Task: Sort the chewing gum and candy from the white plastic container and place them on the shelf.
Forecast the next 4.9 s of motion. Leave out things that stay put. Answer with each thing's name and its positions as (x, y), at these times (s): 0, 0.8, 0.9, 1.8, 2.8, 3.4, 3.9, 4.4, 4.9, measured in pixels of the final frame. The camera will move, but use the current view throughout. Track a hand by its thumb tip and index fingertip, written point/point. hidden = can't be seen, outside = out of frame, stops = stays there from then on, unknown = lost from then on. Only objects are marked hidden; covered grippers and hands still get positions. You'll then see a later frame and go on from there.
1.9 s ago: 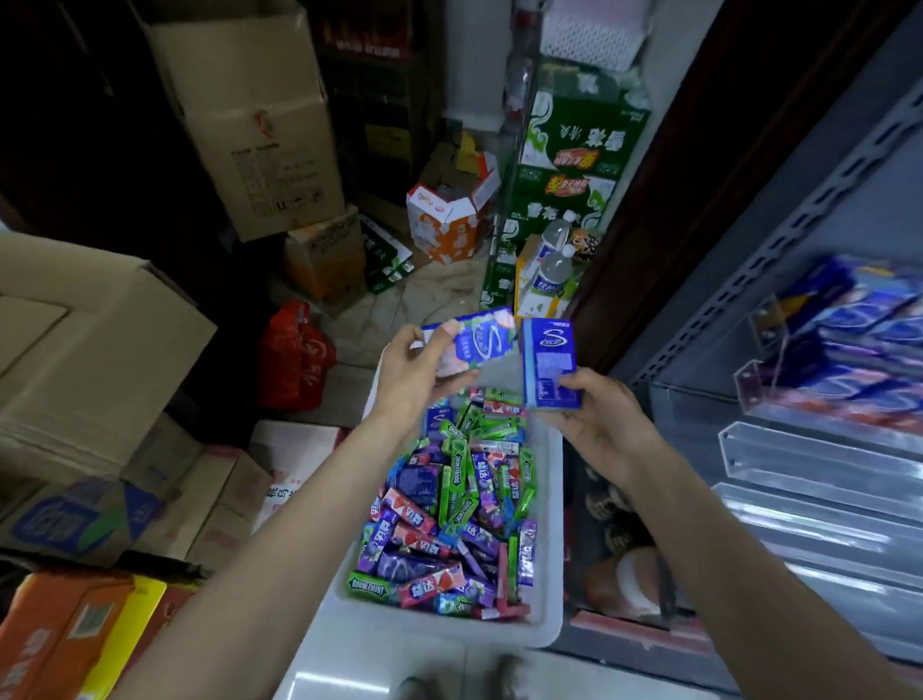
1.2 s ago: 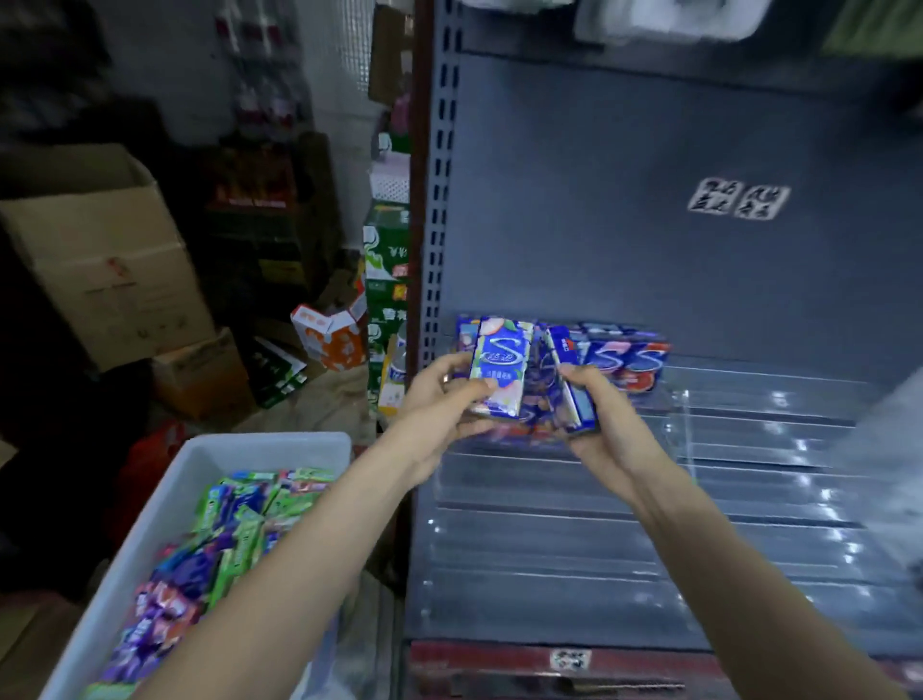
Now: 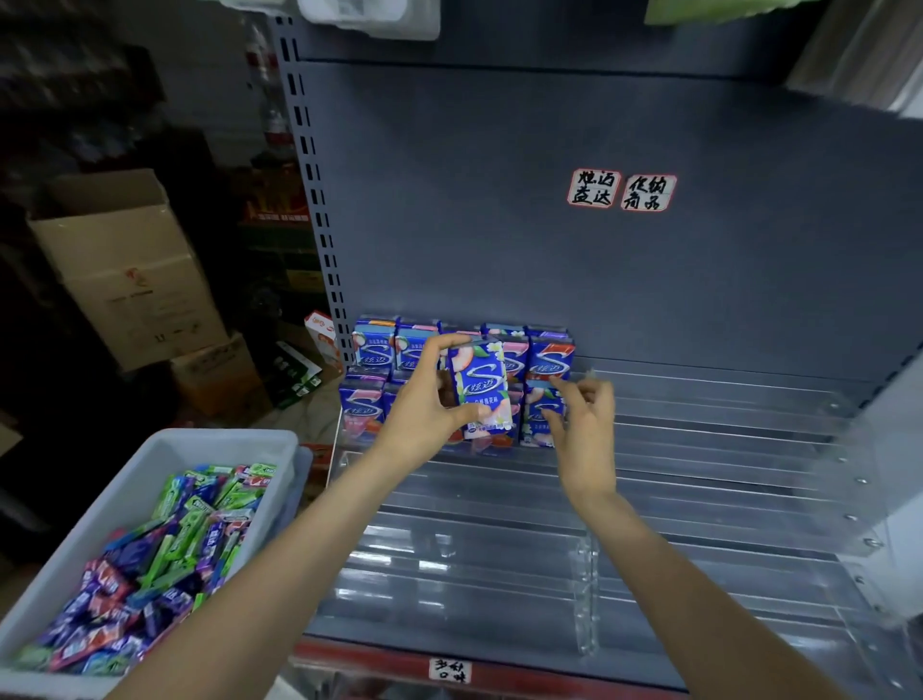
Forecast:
blue peach-print gum box: (482, 387) (572, 412) (559, 416) (541, 427) hidden hidden hidden hidden hidden
purple grape gum box: hidden hidden hidden hidden hidden (146, 550) (126, 501) (127, 497) (122, 450)
blue peach-print gum box: hidden hidden hidden hidden hidden (164, 496) (187, 491) (194, 484) (175, 428)
left hand: (489, 411)/(474, 348) (492, 419)/(499, 362) (491, 420)/(499, 367) (490, 410)/(497, 366) (85, 569)/(108, 542) (148, 560)/(162, 516) (131, 481)/(141, 478) (120, 472)/(138, 468) (125, 433)/(134, 430)
right hand: (555, 406)/(559, 380) (569, 401)/(573, 376) (560, 405)/(562, 378) (538, 428)/(546, 380) (159, 555)/(176, 532) (163, 556)/(180, 525) (183, 492)/(202, 473) (191, 487)/(203, 475) (194, 412)/(186, 394)

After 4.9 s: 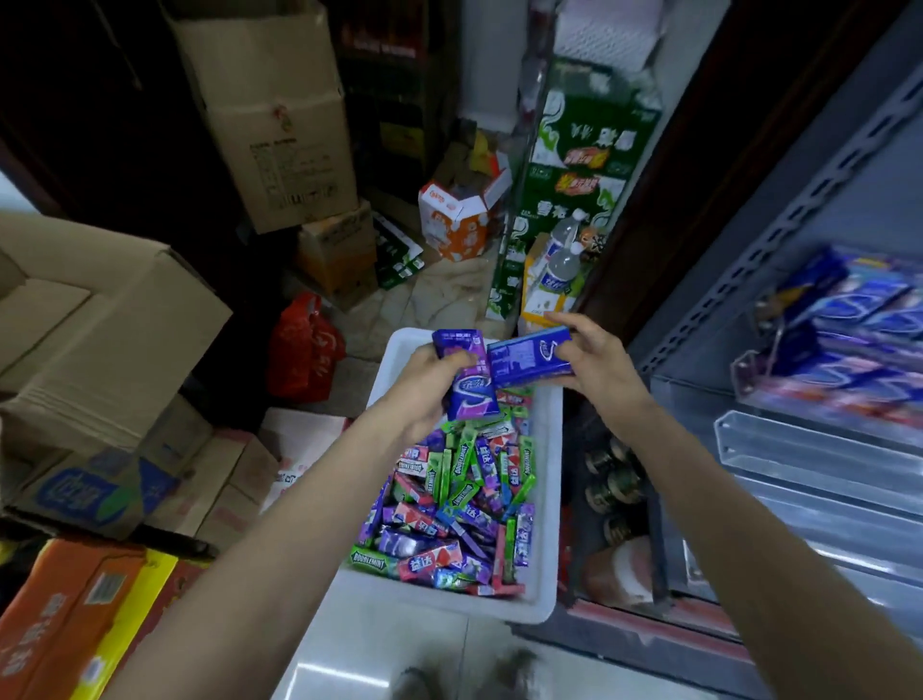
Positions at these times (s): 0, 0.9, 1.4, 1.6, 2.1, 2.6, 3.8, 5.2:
purple grape gum box: (466, 374) (856, 390) (869, 400) (835, 425) (784, 424) (761, 420) (757, 422) hidden
blue peach-print gum box: (529, 357) outside outside outside outside (827, 443) (795, 442) (795, 442)
left hand: (476, 357)/(481, 353) (910, 410)/(854, 358) (900, 412)/(873, 358) (867, 420)/(867, 379) (797, 412)/(820, 370) (788, 414)/(763, 375) (446, 446)/(449, 433) (429, 451)/(438, 428)
right hand: (558, 341)/(541, 316) outside outside outside outside (858, 438)/(854, 398) (522, 451)/(515, 428) (493, 470)/(476, 432)

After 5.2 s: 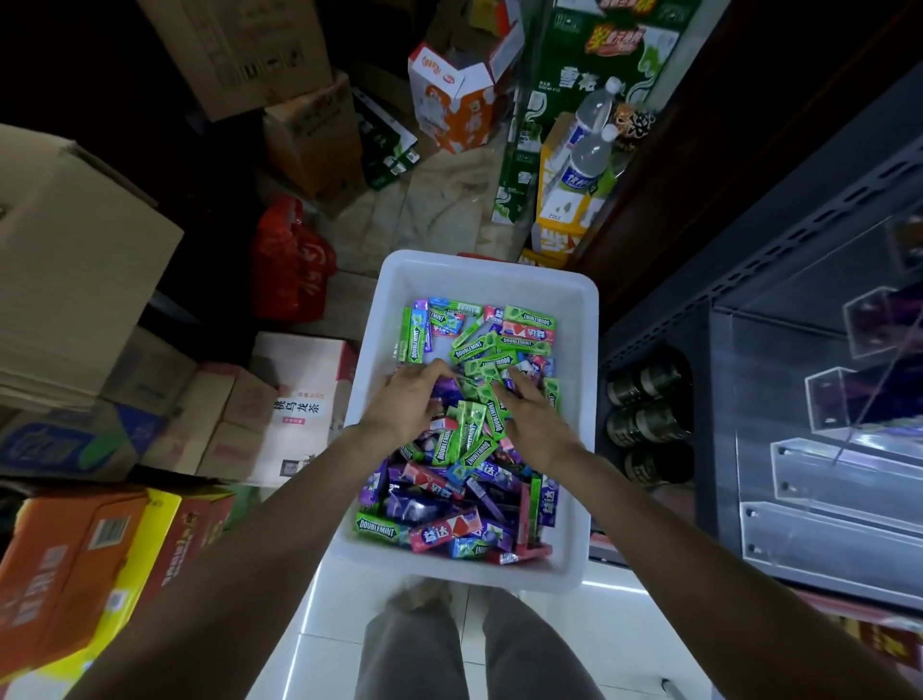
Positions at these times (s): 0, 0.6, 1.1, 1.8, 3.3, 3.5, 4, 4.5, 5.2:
purple grape gum box: (446, 390) (447, 401) (442, 388) (414, 388) (744, 336) outside outside outside outside
blue gum box with red fruit: hidden hidden hidden hidden (888, 337) outside outside outside outside
left hand: (438, 401)/(448, 373) (439, 424)/(454, 371) (454, 417)/(450, 359) (444, 406)/(418, 363) (776, 274)/(750, 290) outside outside outside outside
right hand: (514, 421)/(493, 376) (514, 430)/(499, 393) (506, 430)/(487, 389) (489, 420)/(468, 392) outside outside outside outside outside

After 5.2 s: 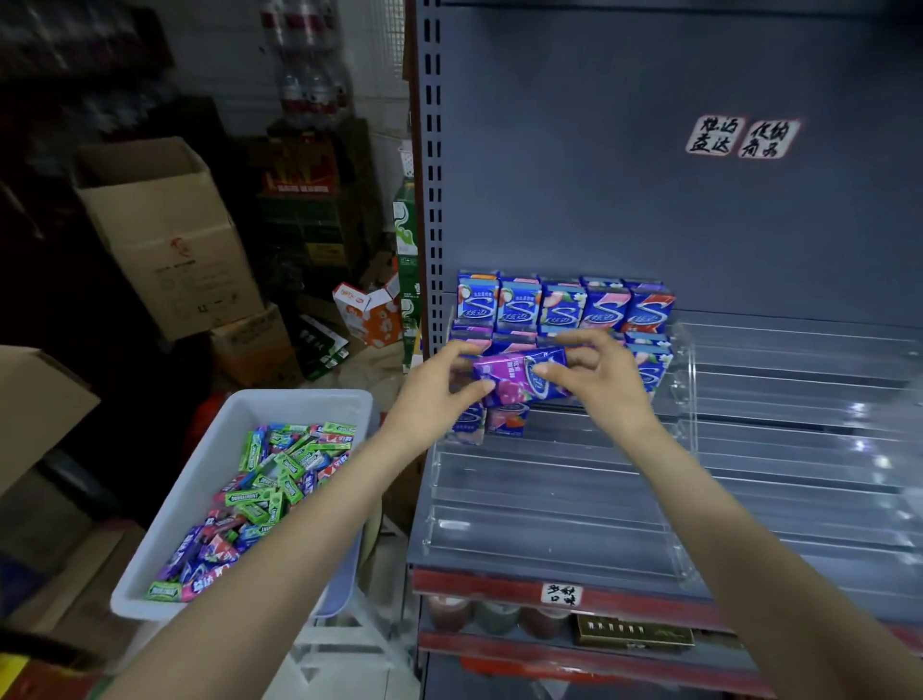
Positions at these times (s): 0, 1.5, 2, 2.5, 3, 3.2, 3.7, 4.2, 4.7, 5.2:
purple grape gum box: (521, 377) (507, 416) stops
purple gum stick pack: hidden hidden hidden hidden hidden hidden (210, 521) (265, 462) (453, 477) (446, 545)
pink gum stick pack: hidden hidden hidden hidden (262, 536) (255, 550) (244, 513) (312, 473) (493, 492) (471, 532)
purple gum stick pack: hidden hidden hidden hidden hidden (214, 538) (193, 529) (261, 455) (422, 473) (396, 502)
pink gum stick pack: (218, 579) (218, 579) (218, 579) (231, 560) (196, 538) (181, 534) (148, 535) (208, 458) (376, 469) (349, 508)
left hand: (492, 378)/(485, 347) (275, 437)/(279, 424) (242, 538)/(253, 519) (236, 575)/(243, 551) (218, 547)/(182, 550) (209, 540)/(162, 549) (177, 529)/(139, 549) (247, 449)/(206, 471) (399, 457)/(394, 473) (373, 495)/(354, 535)
right hand: (533, 364)/(549, 340) (314, 434)/(315, 425) (269, 546)/(284, 511) (307, 556)/(286, 541) (269, 544)/(275, 536) (258, 555)/(272, 547) (248, 534)/(251, 530) (313, 465)/(300, 473) (474, 497)/(470, 487) (476, 534)/(459, 517)

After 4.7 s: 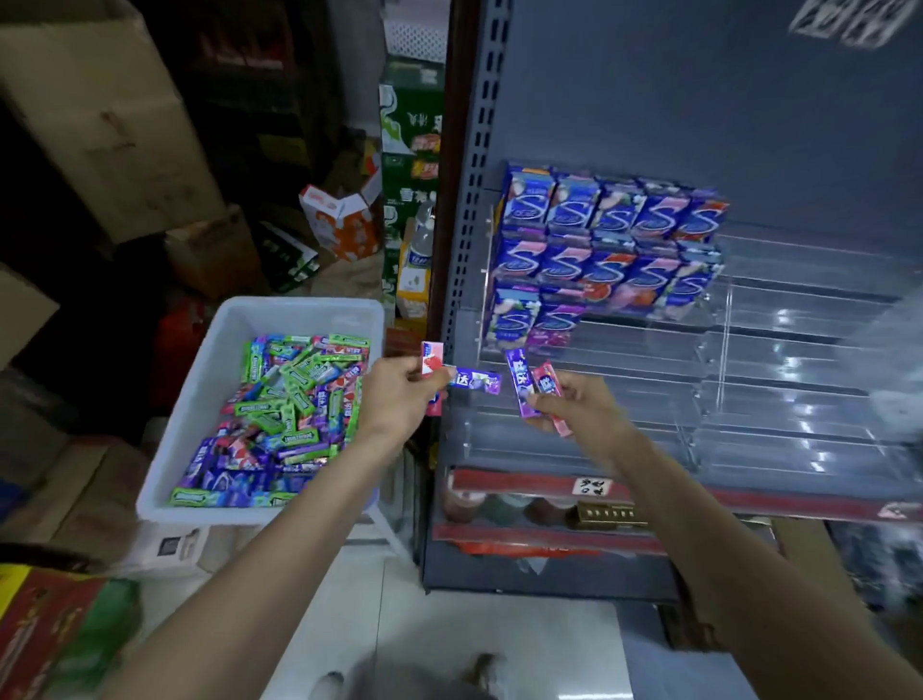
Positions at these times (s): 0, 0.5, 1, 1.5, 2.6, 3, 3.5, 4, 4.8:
purple gum stick pack: (521, 382) (497, 448) (514, 457) stops
pink gum stick pack: (551, 397) (512, 436) (525, 426) (543, 415) (507, 438) stops
purple gum stick pack: (475, 380) (454, 407) (463, 417) (470, 409) (478, 414) (523, 401) (492, 415) (470, 419) (462, 426)
pink gum stick pack: (433, 375) (414, 412) (424, 426) (430, 419) (439, 420) (475, 410) (456, 410) (429, 418) (420, 430)
left hand: (451, 364)/(445, 380) (430, 401)/(418, 439) (439, 411)/(439, 429) (446, 403)/(446, 415) (454, 406)/(454, 425) (489, 396)/(491, 407) (468, 412)/(467, 415) (441, 418)/(444, 422) (432, 427)/(434, 428)
right hand: (528, 403)/(520, 394) (515, 438)/(495, 424) (510, 436)/(516, 442) (536, 401)/(524, 389) (509, 398)/(493, 396) (543, 408)/(542, 398) (517, 417)/(506, 406) (509, 447)/(501, 424) (504, 447)/(494, 418)

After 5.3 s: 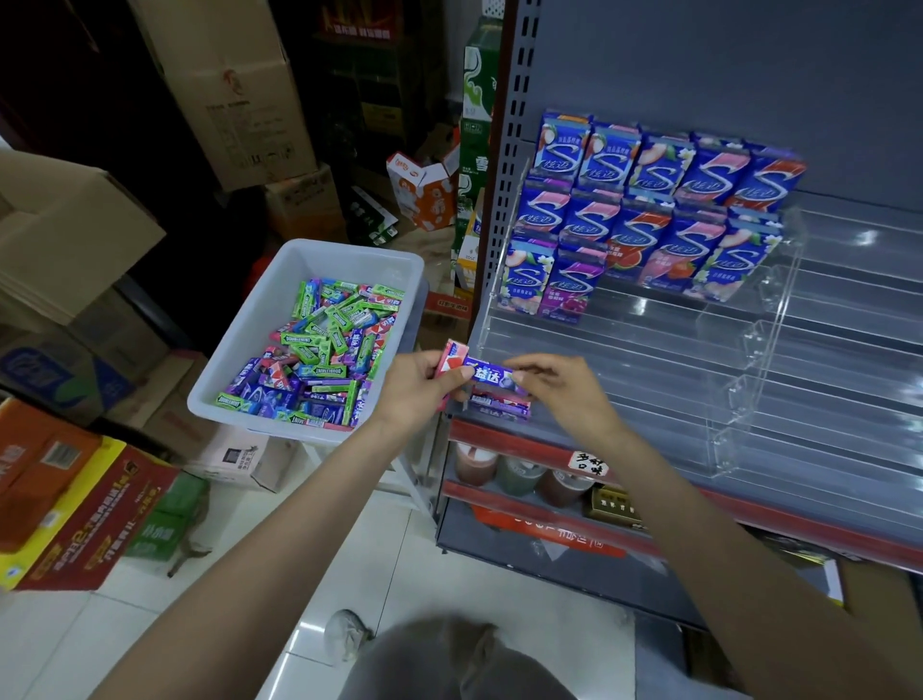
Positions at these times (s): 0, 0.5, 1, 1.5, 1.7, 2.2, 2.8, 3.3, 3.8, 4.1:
purple gum stick pack: (492, 375) (518, 383) (493, 390) (508, 391) stops
pink gum stick pack: (451, 364) (445, 370) (441, 379) (463, 371) (511, 389) (570, 389) (531, 392) (505, 383) (498, 377) (494, 374)
left hand: (467, 369)/(469, 372) (460, 373)/(464, 376) (450, 372)/(459, 366) (461, 360)/(458, 359) (514, 383)/(492, 371) (491, 407)/(502, 376) (479, 415)/(497, 380) (481, 412)/(495, 383) (406, 365)/(411, 355) (286, 338)/(291, 330)
right hand: (513, 373)/(501, 364) (543, 386)/(533, 370) (525, 406)/(509, 380) (515, 369)/(507, 366) (509, 371)/(501, 341) (589, 391)/(590, 384) (549, 407)/(551, 394) (526, 413)/(528, 392) (446, 361)/(439, 347) (346, 338)/(346, 329)

